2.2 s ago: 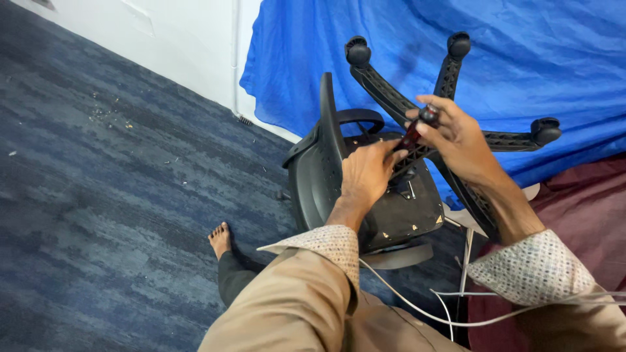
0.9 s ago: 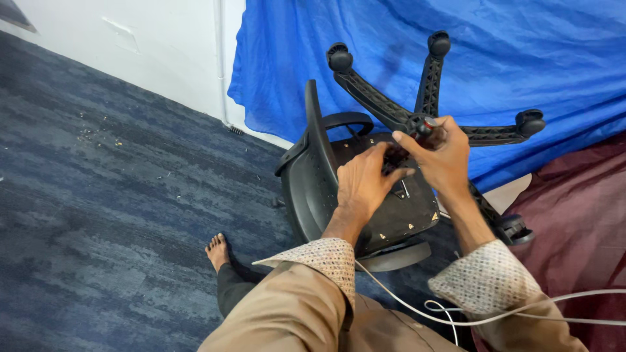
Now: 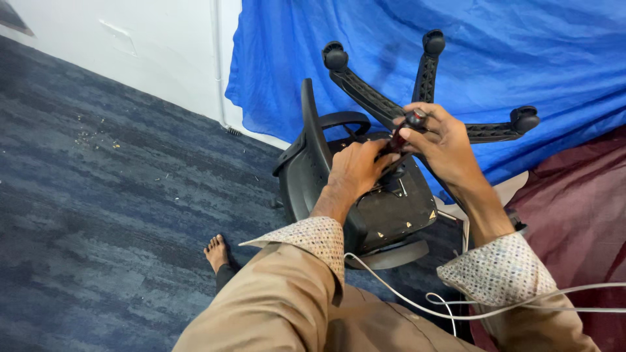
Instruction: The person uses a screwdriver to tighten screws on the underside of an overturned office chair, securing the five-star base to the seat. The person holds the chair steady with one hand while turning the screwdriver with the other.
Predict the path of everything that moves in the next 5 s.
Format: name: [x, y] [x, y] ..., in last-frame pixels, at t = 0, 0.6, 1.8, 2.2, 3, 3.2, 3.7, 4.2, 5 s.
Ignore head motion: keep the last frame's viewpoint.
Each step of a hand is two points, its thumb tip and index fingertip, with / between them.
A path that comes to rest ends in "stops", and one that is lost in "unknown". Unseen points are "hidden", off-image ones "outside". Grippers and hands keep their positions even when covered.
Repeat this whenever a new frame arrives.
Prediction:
red and black screwdriver: [399, 139] [428, 133] [391, 146] [392, 159] [399, 160] [396, 163] [401, 161] [405, 164] [401, 158]
left hand: [397, 156]/[389, 144] [376, 192]/[370, 180] [353, 192]/[348, 172] [363, 208]/[354, 189] [389, 172]/[389, 164] [386, 173]/[382, 167] [357, 190]/[350, 175] [355, 189]/[360, 179] [398, 177]/[394, 167]
right hand: [405, 131]/[408, 110] [441, 120]/[453, 105] [397, 139]/[400, 119] [395, 152]/[403, 131] [407, 155]/[410, 134] [393, 145]/[416, 142] [414, 156]/[408, 123] [407, 158]/[406, 133] [414, 154]/[411, 133]

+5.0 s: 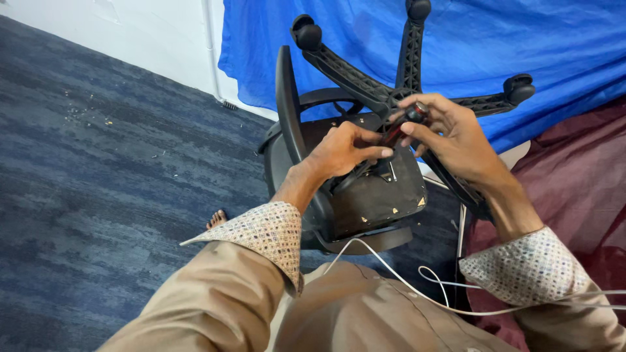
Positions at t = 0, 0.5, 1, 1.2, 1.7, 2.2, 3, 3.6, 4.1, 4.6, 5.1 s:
red and black screwdriver: [394, 134] [394, 138] [390, 140] [388, 142] [385, 144] [389, 143] [391, 137] [386, 139] [385, 139] [380, 140] [385, 144]
left hand: [391, 155]/[388, 144] [393, 157]/[387, 136] [392, 160]/[387, 137] [394, 164]/[378, 145] [393, 164]/[377, 139] [394, 160]/[383, 133] [388, 152]/[383, 132] [391, 159]/[385, 127] [389, 163]/[381, 127] [388, 167]/[379, 131] [394, 168]/[382, 123]
right hand: [407, 129]/[405, 106] [405, 129]/[402, 105] [404, 135]/[400, 110] [390, 127]/[406, 114] [390, 131]/[406, 116] [391, 126]/[406, 114] [405, 133]/[403, 106] [397, 136]/[401, 108] [397, 134]/[401, 107] [394, 137]/[400, 110] [394, 140]/[392, 110]

